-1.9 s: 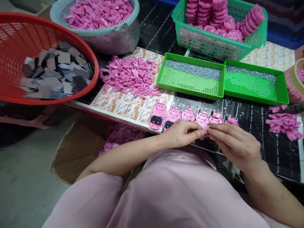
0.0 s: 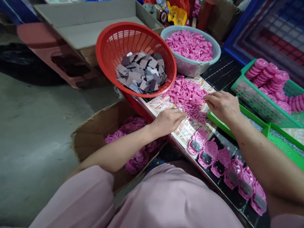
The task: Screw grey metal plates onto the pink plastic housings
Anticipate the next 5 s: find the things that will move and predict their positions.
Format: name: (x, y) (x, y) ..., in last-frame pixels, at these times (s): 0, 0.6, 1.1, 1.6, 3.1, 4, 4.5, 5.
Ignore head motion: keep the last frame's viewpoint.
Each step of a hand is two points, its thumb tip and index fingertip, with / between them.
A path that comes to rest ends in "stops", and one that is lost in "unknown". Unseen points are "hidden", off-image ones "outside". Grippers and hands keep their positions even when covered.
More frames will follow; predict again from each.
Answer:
small pink plastic clip: hidden (211, 119) (202, 134) hidden hidden hidden hidden hidden
small pink plastic clip: hidden hidden hidden hidden (232, 140) (212, 146) (212, 143) hidden
left hand: (184, 117)/(188, 116) (217, 121)/(212, 124) (195, 153)/(200, 145) (196, 149)/(199, 141) (234, 141)/(232, 142) (211, 169)/(211, 160) (211, 147)/(211, 145) (202, 101)/(199, 98)
right hand: (206, 102)/(204, 101) (212, 130)/(214, 123) (208, 137)/(206, 133) (204, 139)/(203, 133) (231, 144)/(237, 136) (214, 148)/(216, 144) (214, 146)/(215, 146) (210, 149)/(216, 149)

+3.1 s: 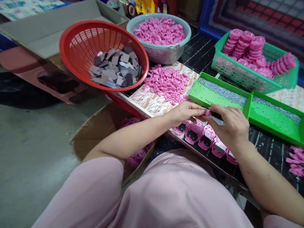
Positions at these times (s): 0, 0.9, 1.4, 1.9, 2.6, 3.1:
small pink plastic clip: (208, 112) (196, 124) (198, 122) hidden hidden hidden
small pink plastic clip: hidden hidden hidden hidden (209, 105) (224, 119)
left hand: (210, 112)/(210, 115) (196, 144)/(196, 136) (192, 124)/(193, 122) (182, 85)/(180, 82) (214, 101)/(203, 109) (238, 126)/(222, 128)
right hand: (208, 117)/(210, 106) (199, 126)/(200, 122) (199, 124)/(201, 124) (194, 128)/(201, 126) (214, 116)/(219, 107) (228, 125)/(224, 115)

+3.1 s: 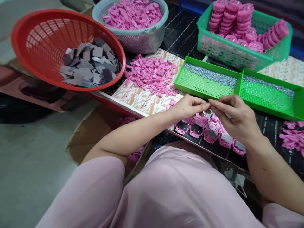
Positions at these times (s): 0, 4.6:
left hand: (222, 109)/(208, 114) (185, 118)/(184, 103)
right hand: (214, 110)/(209, 100) (180, 59)/(190, 77)

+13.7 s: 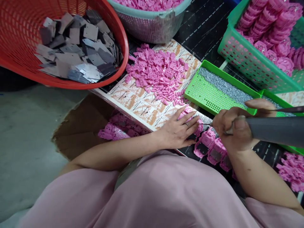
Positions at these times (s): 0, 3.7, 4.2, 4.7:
grey electric screwdriver: (271, 129) outside (303, 141) (302, 145)
left hand: (196, 142)/(198, 125) (211, 145)/(212, 129) stops
right hand: (233, 118)/(229, 126) (269, 129)/(299, 112) unknown

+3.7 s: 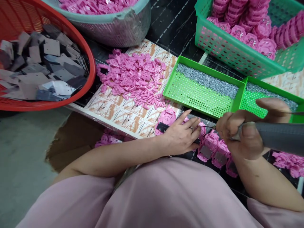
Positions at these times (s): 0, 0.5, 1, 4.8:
grey electric screwdriver: (275, 136) (274, 140) (273, 144) outside
left hand: (200, 145)/(200, 127) (201, 144)/(200, 127) (200, 144)/(202, 126) (210, 153)/(212, 131)

